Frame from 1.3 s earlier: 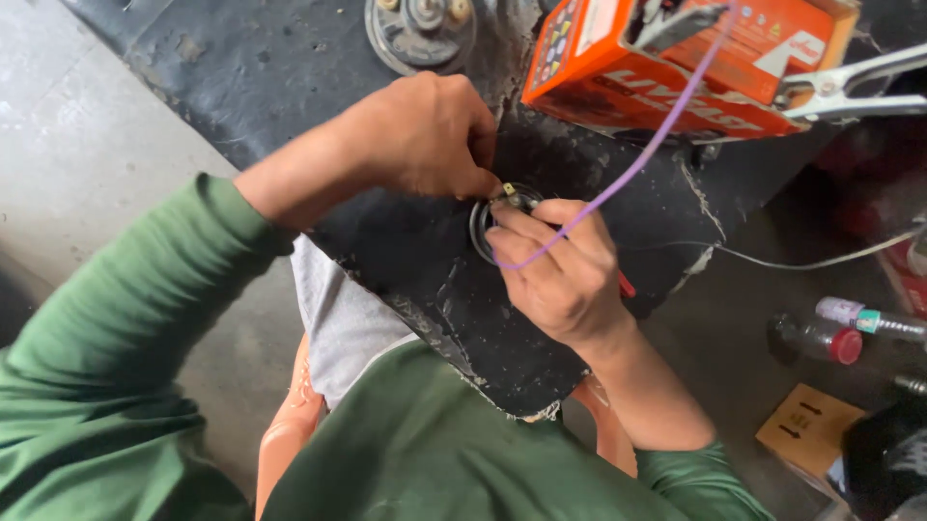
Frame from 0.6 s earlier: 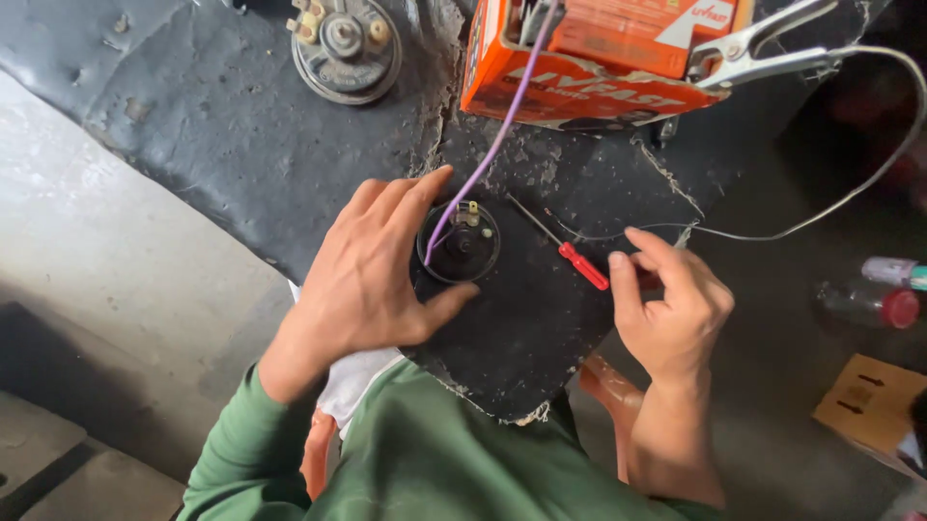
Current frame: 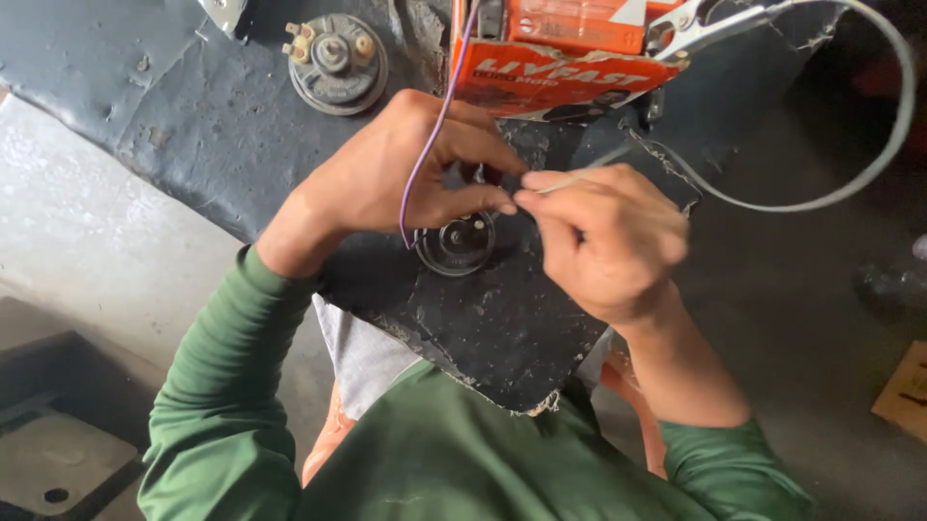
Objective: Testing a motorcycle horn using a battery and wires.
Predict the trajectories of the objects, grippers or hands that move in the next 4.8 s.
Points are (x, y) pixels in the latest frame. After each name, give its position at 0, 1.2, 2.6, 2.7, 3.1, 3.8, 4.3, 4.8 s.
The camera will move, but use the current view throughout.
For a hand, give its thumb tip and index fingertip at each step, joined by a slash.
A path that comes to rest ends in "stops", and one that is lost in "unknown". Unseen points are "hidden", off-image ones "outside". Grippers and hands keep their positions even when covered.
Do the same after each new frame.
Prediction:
black round motorcycle horn: (455, 240) (455, 240) (469, 254) (468, 256) (458, 302) (453, 255) (451, 253) (459, 257)
red-handled screwdriver: (534, 244) (534, 244) (504, 226) (510, 229) (534, 250) (490, 240) (500, 237) (500, 237)
purple wire: (437, 127) (485, 152) stops
thin grey wire: (840, 195) (773, 185) (773, 185) (773, 185) (773, 185) (773, 185) (773, 185) (812, 260)
left hand: (503, 208)/(507, 165) (423, 236)/(435, 165) (484, 299)/(446, 215) (485, 291)/(446, 219) (457, 344)/(458, 277) (470, 286)/(432, 210) (472, 300)/(431, 208) (474, 274)/(440, 218)
right hand: (532, 181)/(553, 195) (506, 253)/(505, 242) (549, 248)/(555, 233) (550, 251)/(555, 240) (566, 269)/(581, 261) (527, 258)/(535, 241) (605, 230)/(615, 217) (558, 275)/(561, 269)

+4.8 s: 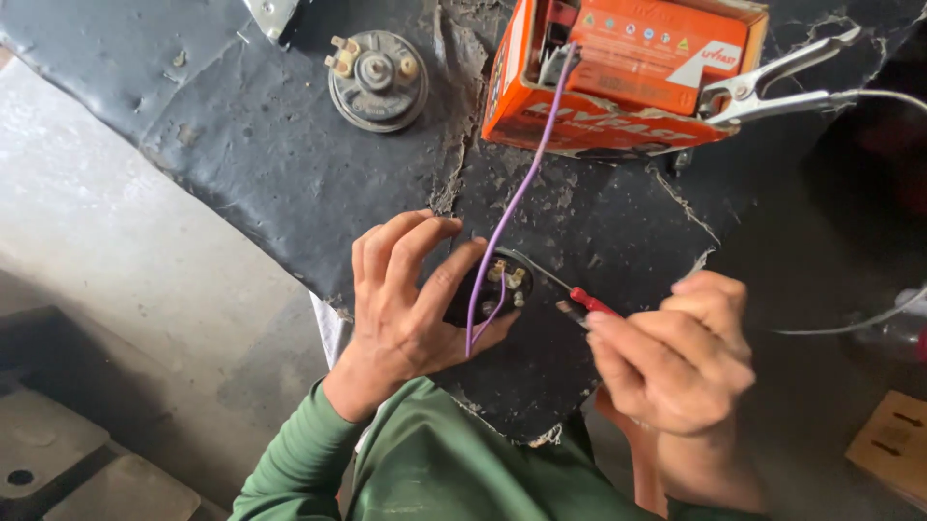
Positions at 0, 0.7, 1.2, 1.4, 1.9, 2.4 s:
thin grey wire: (857, 326) (838, 297) (835, 296) (834, 297) (836, 296) (842, 298)
right hand: (594, 315)/(599, 310) (547, 305)/(554, 297) (548, 298)/(553, 290) (545, 300)/(552, 291) (550, 298)/(554, 292) (557, 289)/(562, 283)

